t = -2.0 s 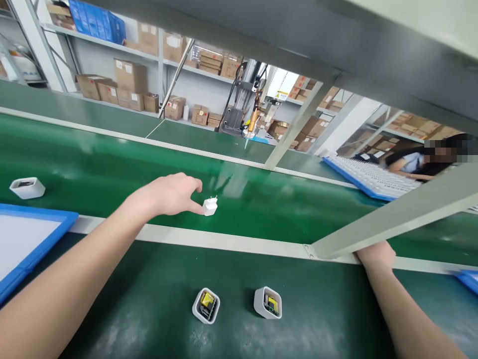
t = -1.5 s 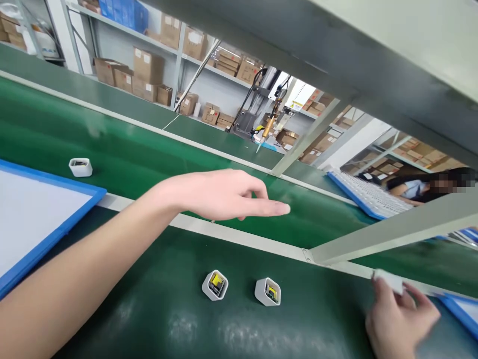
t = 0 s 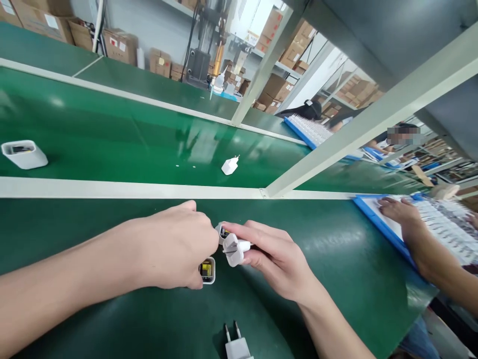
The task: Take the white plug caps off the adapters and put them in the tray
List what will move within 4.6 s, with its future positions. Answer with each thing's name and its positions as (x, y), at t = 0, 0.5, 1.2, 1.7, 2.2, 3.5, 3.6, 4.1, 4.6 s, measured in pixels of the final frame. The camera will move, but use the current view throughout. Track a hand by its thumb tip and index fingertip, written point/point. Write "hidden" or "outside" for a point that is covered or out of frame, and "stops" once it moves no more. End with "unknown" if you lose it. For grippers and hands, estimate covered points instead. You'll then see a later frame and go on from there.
white adapter body: (207, 270) (201, 252) (200, 255) (198, 256) (199, 256) (122, 137) stops
white adapter body: (169, 240) (169, 240) (169, 240) (169, 240) (169, 240) (169, 240) (171, 244) (199, 251) (209, 248)
white two-pin plug cap: (235, 249) (211, 250) (208, 250) (207, 250) (205, 251) (121, 127) stops
white two-pin plug cap: (238, 348) (238, 348) (238, 348) (238, 348) (238, 348) (229, 256) (237, 239) (207, 254) (217, 245)
left hand: (199, 275)/(189, 271) (203, 259)/(186, 252) (197, 257)/(186, 250) (195, 256)/(185, 253) (195, 259)/(184, 254) (153, 259)/(171, 222) (157, 262)/(170, 239) (199, 279)/(202, 249) (211, 267)/(211, 247)
right hand: (239, 256)/(221, 227) (212, 257)/(206, 245) (212, 250)/(204, 247) (212, 250)/(204, 249) (206, 251)/(208, 261) (227, 274)/(229, 276) (236, 248)/(235, 247) (204, 262)/(197, 251) (216, 245)/(216, 242)

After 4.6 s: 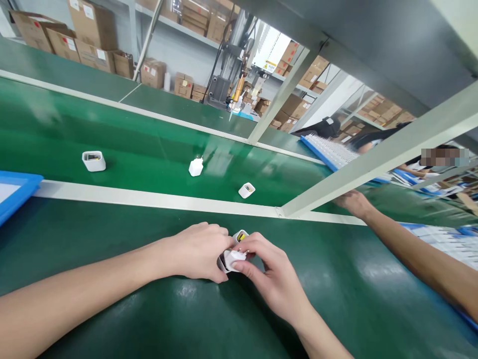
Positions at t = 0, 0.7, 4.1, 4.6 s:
white adapter body: (225, 262) (227, 265) (286, 183) (286, 183)
white two-pin plug cap: (235, 259) (234, 261) (291, 179) (291, 179)
left hand: (227, 281)/(227, 262) (224, 276)/(223, 264) outside outside

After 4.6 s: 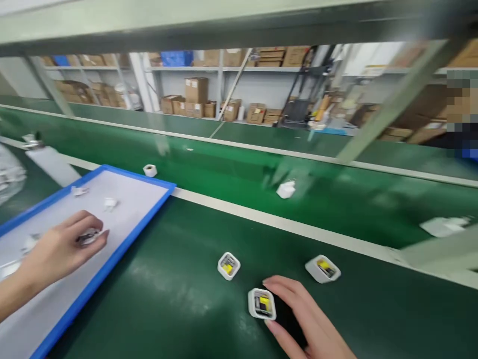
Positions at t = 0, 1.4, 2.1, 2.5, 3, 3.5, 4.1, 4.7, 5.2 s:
white adapter body: hidden hidden (294, 283) (299, 298) (291, 289) (294, 291) (292, 289) (300, 295) (301, 296)
white two-pin plug cap: hidden (335, 328) (362, 297) (338, 290) (303, 286) (303, 288) (300, 285) (303, 272) (304, 275)
white two-pin plug cap: hidden hidden hidden (281, 280) (276, 268) (277, 267) (275, 268) (278, 261) (278, 263)
left hand: (110, 232)/(103, 234) (321, 276)/(304, 285) (312, 307)/(296, 286) (317, 328)/(299, 295) (300, 312)/(302, 286) (296, 309)/(297, 288) (296, 303)/(294, 284) (302, 297)/(293, 282) (303, 301)/(290, 283)

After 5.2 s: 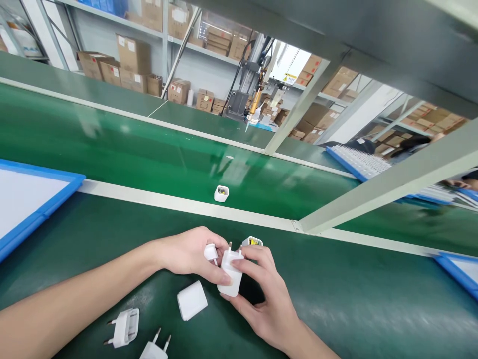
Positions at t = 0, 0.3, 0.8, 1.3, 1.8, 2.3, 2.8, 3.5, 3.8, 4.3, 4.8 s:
white adapter body: (230, 278) (233, 281) (178, 181) (201, 187) stops
white adapter body: (221, 193) (221, 193) (221, 193) (220, 266) (221, 267) (222, 267) (224, 268) (218, 264) (220, 269) (213, 265) (213, 262)
white two-pin plug cap: (234, 258) (236, 260) (179, 175) (204, 182) stops
white two-pin plug cap: (211, 252) (211, 252) (165, 181) (167, 177) (235, 281) (265, 248) (225, 249) (207, 243) (205, 241) (196, 247) (194, 242)
left hand: (231, 288)/(221, 270) (234, 289)/(221, 271) (185, 184)/(182, 179) (175, 149)/(186, 171) (259, 234)/(261, 245) (268, 271)/(266, 248) (231, 289)/(222, 272) (232, 292)/(220, 269) (232, 304)/(230, 274) (236, 296)/(222, 268) (236, 300)/(221, 269)
right hand: (230, 286)/(229, 266) (230, 283)/(223, 266) (258, 198)/(261, 188) (228, 269)/(228, 255) (247, 275)/(240, 258) (264, 262)/(259, 241) (247, 271)/(238, 256) (239, 268)/(238, 269) (244, 265)/(243, 264) (242, 276)/(237, 279) (241, 274)/(239, 288)

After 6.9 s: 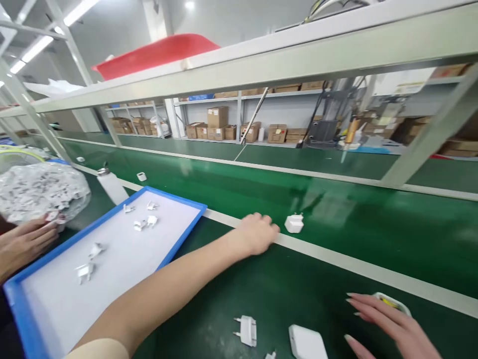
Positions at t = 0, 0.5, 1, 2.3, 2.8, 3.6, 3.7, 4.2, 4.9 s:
white adapter body: (209, 200) (209, 200) (209, 200) (319, 313) (334, 307) (370, 336) (375, 340) (366, 344) (359, 338)
white two-pin plug cap: hidden hidden hidden (373, 333) (378, 334) (387, 321) (387, 323) (372, 343) (373, 346)
white two-pin plug cap: hidden hidden hidden (294, 300) (302, 293) (321, 315) (324, 318) (338, 334) (339, 334)
left hand: (271, 243)/(268, 234) (186, 222)/(184, 214) (180, 218)/(178, 222) (321, 332)/(315, 313) (313, 310)/(314, 302) (373, 329)/(336, 326) (376, 347)/(342, 315) outside/(346, 347) outside/(341, 339)

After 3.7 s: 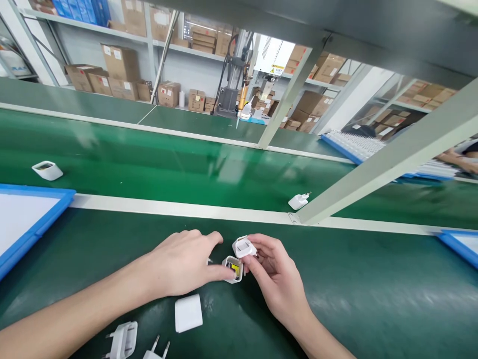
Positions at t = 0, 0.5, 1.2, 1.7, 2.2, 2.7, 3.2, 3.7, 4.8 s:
white adapter body: (232, 269) (228, 273) (228, 271) (230, 272) (230, 273) (228, 272) (202, 218) (149, 172) (183, 181)
white two-pin plug cap: (244, 247) (233, 268) (235, 268) (237, 269) (236, 268) (235, 270) (200, 212) hidden (186, 176)
white two-pin plug cap: (207, 262) (216, 269) (216, 268) (218, 271) (219, 272) (218, 271) (186, 214) hidden hidden
left hand: (235, 270)/(222, 251) (232, 284)/(220, 276) (228, 282)/(217, 272) (228, 282)/(219, 274) (228, 281)/(219, 272) (227, 280)/(218, 272) (200, 225)/(193, 219) (167, 175)/(154, 162) (189, 179)/(184, 168)
right hand: (246, 253)/(245, 241) (238, 271)/(231, 270) (243, 269)/(236, 273) (248, 270)/(241, 279) (245, 269)/(236, 274) (246, 268)/(241, 283) (245, 256)/(248, 245) (228, 267)/(224, 257) (236, 273)/(229, 265)

